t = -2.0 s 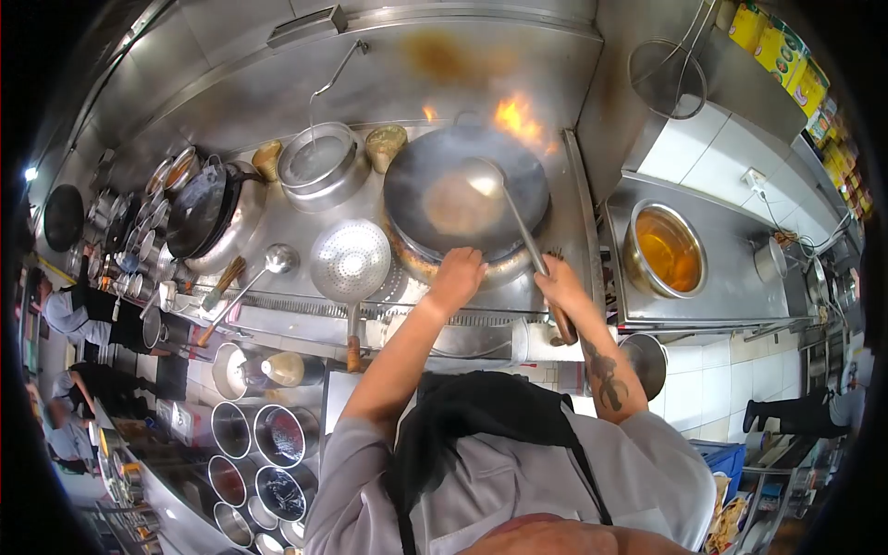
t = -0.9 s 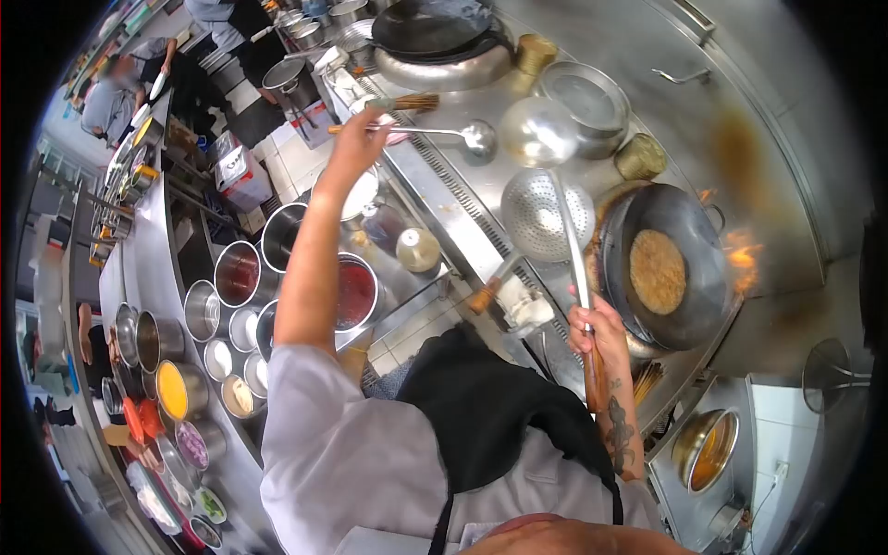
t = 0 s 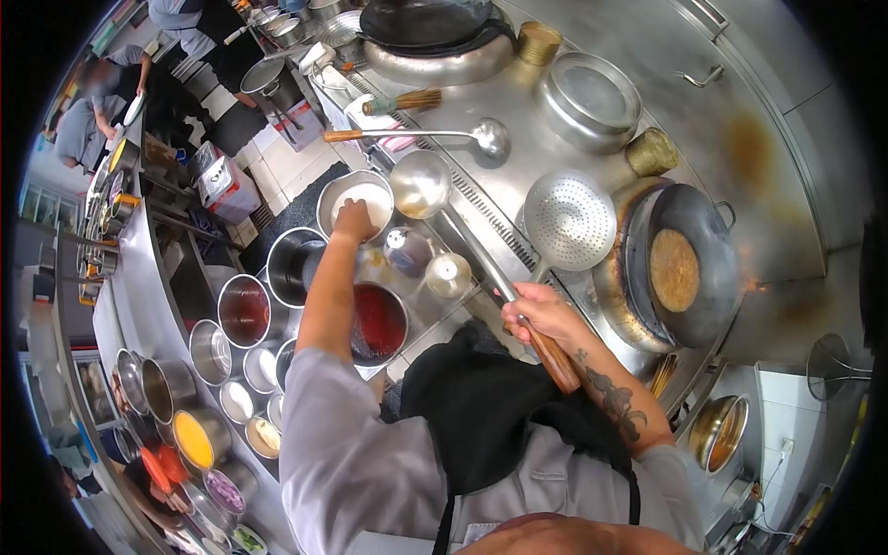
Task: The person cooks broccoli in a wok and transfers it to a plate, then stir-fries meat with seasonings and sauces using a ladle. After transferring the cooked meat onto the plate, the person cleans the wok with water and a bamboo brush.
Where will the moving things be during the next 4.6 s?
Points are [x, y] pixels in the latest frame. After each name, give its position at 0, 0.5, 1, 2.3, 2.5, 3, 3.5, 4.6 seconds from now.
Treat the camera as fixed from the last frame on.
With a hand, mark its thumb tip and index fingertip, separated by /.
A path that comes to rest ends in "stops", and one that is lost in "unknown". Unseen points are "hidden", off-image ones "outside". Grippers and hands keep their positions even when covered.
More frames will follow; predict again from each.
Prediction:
steel ladle with wooden handle: [479, 255] [484, 256] [498, 264] [594, 295] [672, 322] [707, 348] [698, 343] [696, 362]
white cloth: [559, 317] [559, 317] [559, 317] [559, 317] [559, 317] [559, 317] [565, 310] [664, 328]
left hand: [375, 226]/[361, 208] [372, 222]/[363, 213] [415, 194]/[411, 192] [512, 176]/[510, 162] [601, 188]/[600, 175] [569, 285]/[569, 267] [561, 323]/[561, 294] [676, 321]/[674, 322]
right hand: [508, 310]/[498, 300] [509, 305]/[497, 295] [520, 307]/[506, 297] [612, 339]/[594, 328] [673, 367]/[662, 351] [690, 376]/[687, 374] [685, 374]/[682, 370] [685, 397]/[692, 383]

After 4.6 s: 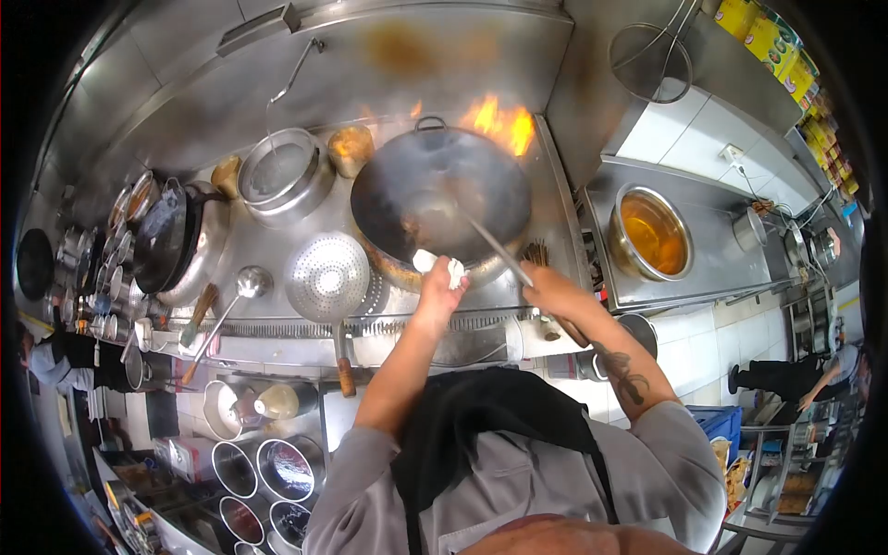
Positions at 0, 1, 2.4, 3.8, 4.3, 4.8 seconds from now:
black wok: [440, 198] [440, 195] [451, 247] [445, 210] [441, 204] [444, 202]
steel ladle with wooden handle: [499, 251] [504, 253] [517, 227] [533, 265] [539, 247] [517, 254]
white cloth: [440, 266] [434, 264] [457, 339] [440, 289] [434, 287] [432, 270]
left hand: [447, 248]/[448, 249] [447, 253]/[447, 254] [466, 318]/[471, 322] [451, 268]/[454, 269] [452, 280]/[451, 281] [440, 255]/[440, 257]
right hand: [526, 285]/[523, 265] [520, 283]/[515, 278] [561, 262]/[549, 236] [587, 295]/[574, 274] [582, 278]/[568, 249] [565, 283]/[550, 261]

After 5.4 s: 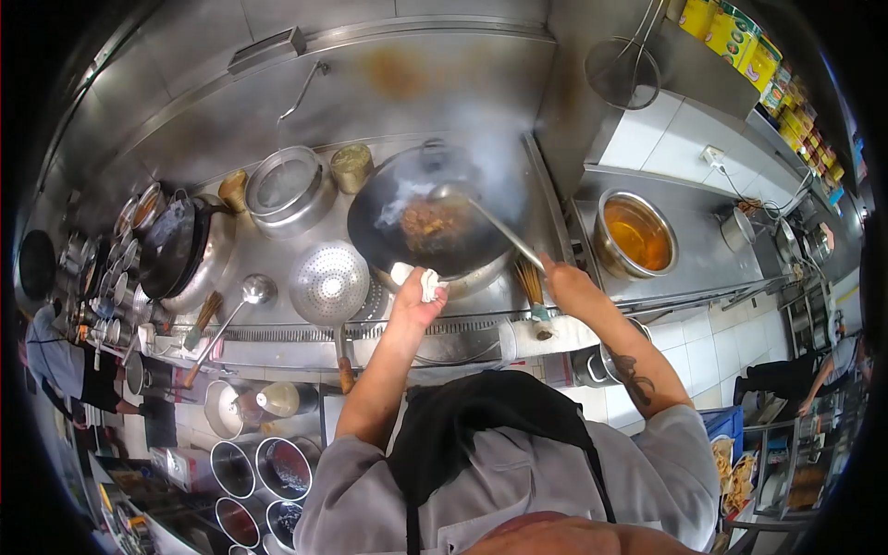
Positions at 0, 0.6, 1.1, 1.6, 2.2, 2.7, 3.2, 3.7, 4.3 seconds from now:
black wok: [436, 212] [447, 228] [533, 252] [674, 388] [681, 516] [680, 549] [665, 521] [667, 513] [670, 524]
steel ladle with wooden handle: [508, 233] [484, 283] [569, 327] [674, 463] outside hidden outside outside outside
white cloth: [416, 279] [416, 298] [464, 328] [592, 408] [641, 480] [669, 491] [644, 469] [641, 460] [647, 473]
stir-fried meat pieces: [433, 222] [431, 234] [531, 232] [678, 362] [683, 531] hidden outside outside outside
left hand: [427, 268]/[428, 269] [427, 289]/[429, 290] [477, 328]/[479, 331] [601, 412]/[603, 416] [643, 485]/[640, 489] [670, 497]/[666, 501] [649, 476]/[644, 479] [648, 466]/[643, 470] [654, 478]/[648, 482]
right hand: [548, 279]/[546, 256] [517, 299]/[500, 303] [585, 372]/[571, 357] [658, 504]/[656, 486] outside unknown

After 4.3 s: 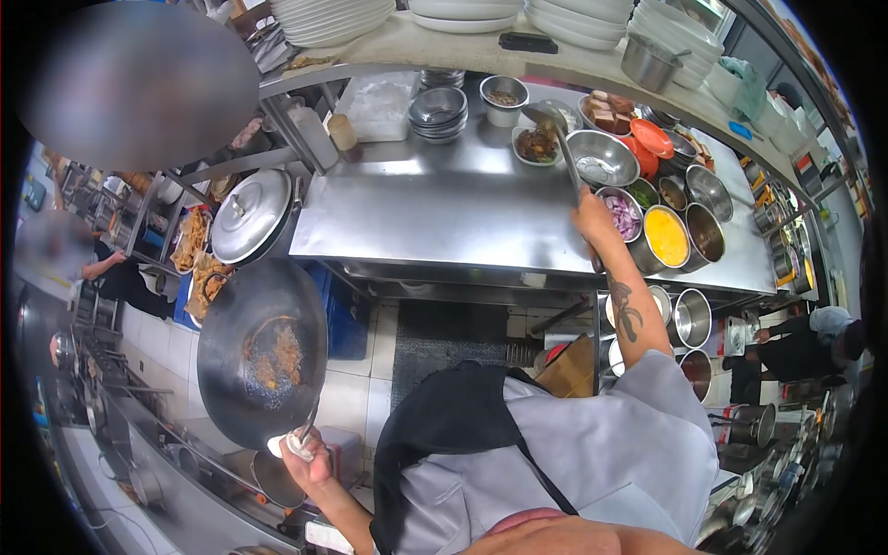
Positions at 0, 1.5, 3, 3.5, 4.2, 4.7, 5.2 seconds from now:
black wok: [262, 352] [266, 365] [262, 371] [292, 373] [279, 366] [271, 380] [262, 382]
steel ladle with wooden handle: [572, 166] [327, 399] [332, 356] [300, 425] [554, 197] [577, 172] [582, 171]
white cloth: [291, 444] [300, 441] [307, 449] [314, 450] [308, 453] [306, 463] [302, 467]
left hand: [283, 432]/[290, 433] [306, 426]/[311, 425] [317, 435]/[318, 434] [320, 437]/[322, 436] [303, 441]/[308, 442] [297, 453]/[302, 453] [291, 457]/[296, 455]
right hand: [578, 210]/[585, 194] [378, 408]/[367, 405] [367, 374]/[360, 372] [344, 414]/[336, 422] [569, 253]/[572, 224] [584, 209]/[587, 196] [589, 215]/[597, 191]

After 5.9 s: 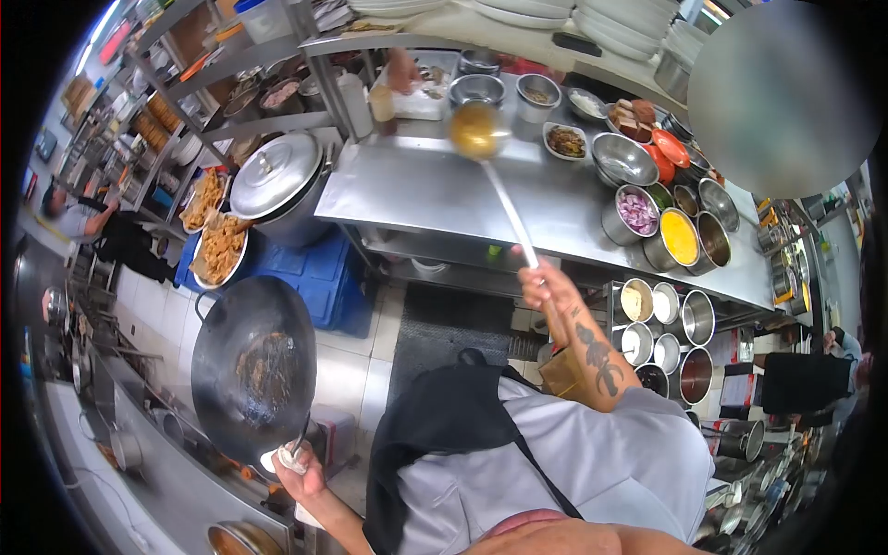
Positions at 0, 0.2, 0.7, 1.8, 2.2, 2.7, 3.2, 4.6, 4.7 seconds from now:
black wok: [254, 370] [241, 384] [218, 453] outside stops
steel ladle with wooden handle: [511, 215] [368, 274] [250, 374] outside outside outside outside [291, 539] [292, 550]
white cloth: [286, 456] [276, 474] [267, 496] outside [419, 543] [450, 505] [435, 510] stops
left hand: [274, 448]/[280, 446] [270, 463]/[276, 462] [270, 488]/[270, 483] outside/[374, 554] [402, 542]/[412, 539] [436, 496]/[450, 512] outside outside [345, 554]/[351, 552]
right hand: [531, 271]/[516, 251] [431, 337]/[410, 314] [311, 336]/[287, 340] [318, 526]/[316, 531] outside outside outside [283, 490]/[279, 504] [284, 501]/[280, 516]

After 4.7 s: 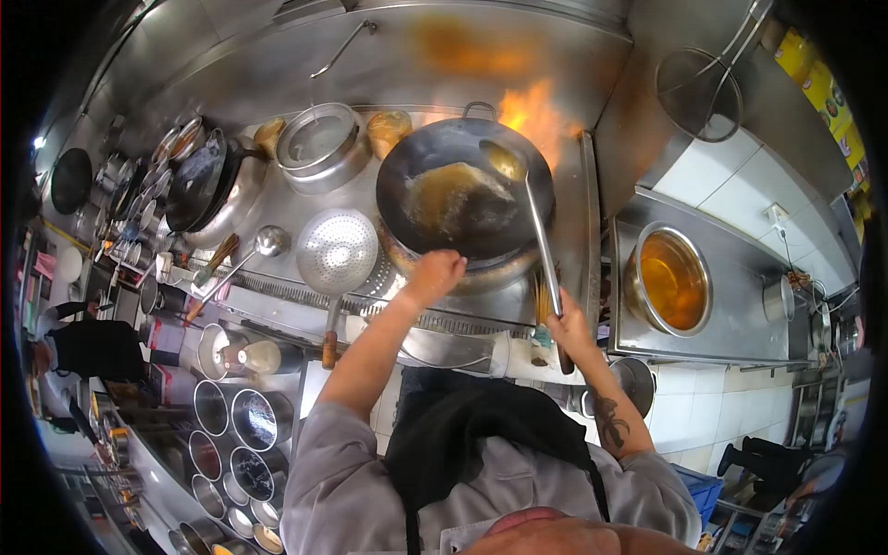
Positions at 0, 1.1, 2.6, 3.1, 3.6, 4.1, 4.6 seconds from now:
steel ladle with wooden handle: [540, 239] [308, 154] [528, 212] [437, 244] [407, 228] [372, 224] [371, 240]
bamboo wok brush: [541, 319] [541, 319] [541, 319] [541, 319] [558, 306] [584, 287] [464, 200]
left hand: [463, 263]/[456, 265] [339, 298]/[329, 271] [458, 171]/[470, 177] [448, 220]/[451, 226] [372, 238]/[379, 243] [321, 241]/[320, 235] [327, 269]/[326, 262]
right hand: [549, 315]/[557, 289] [315, 149]/[312, 152] [534, 280]/[530, 260] [459, 288]/[463, 287] [547, 316]/[554, 317] [592, 307]/[580, 309] [488, 215]/[493, 208]

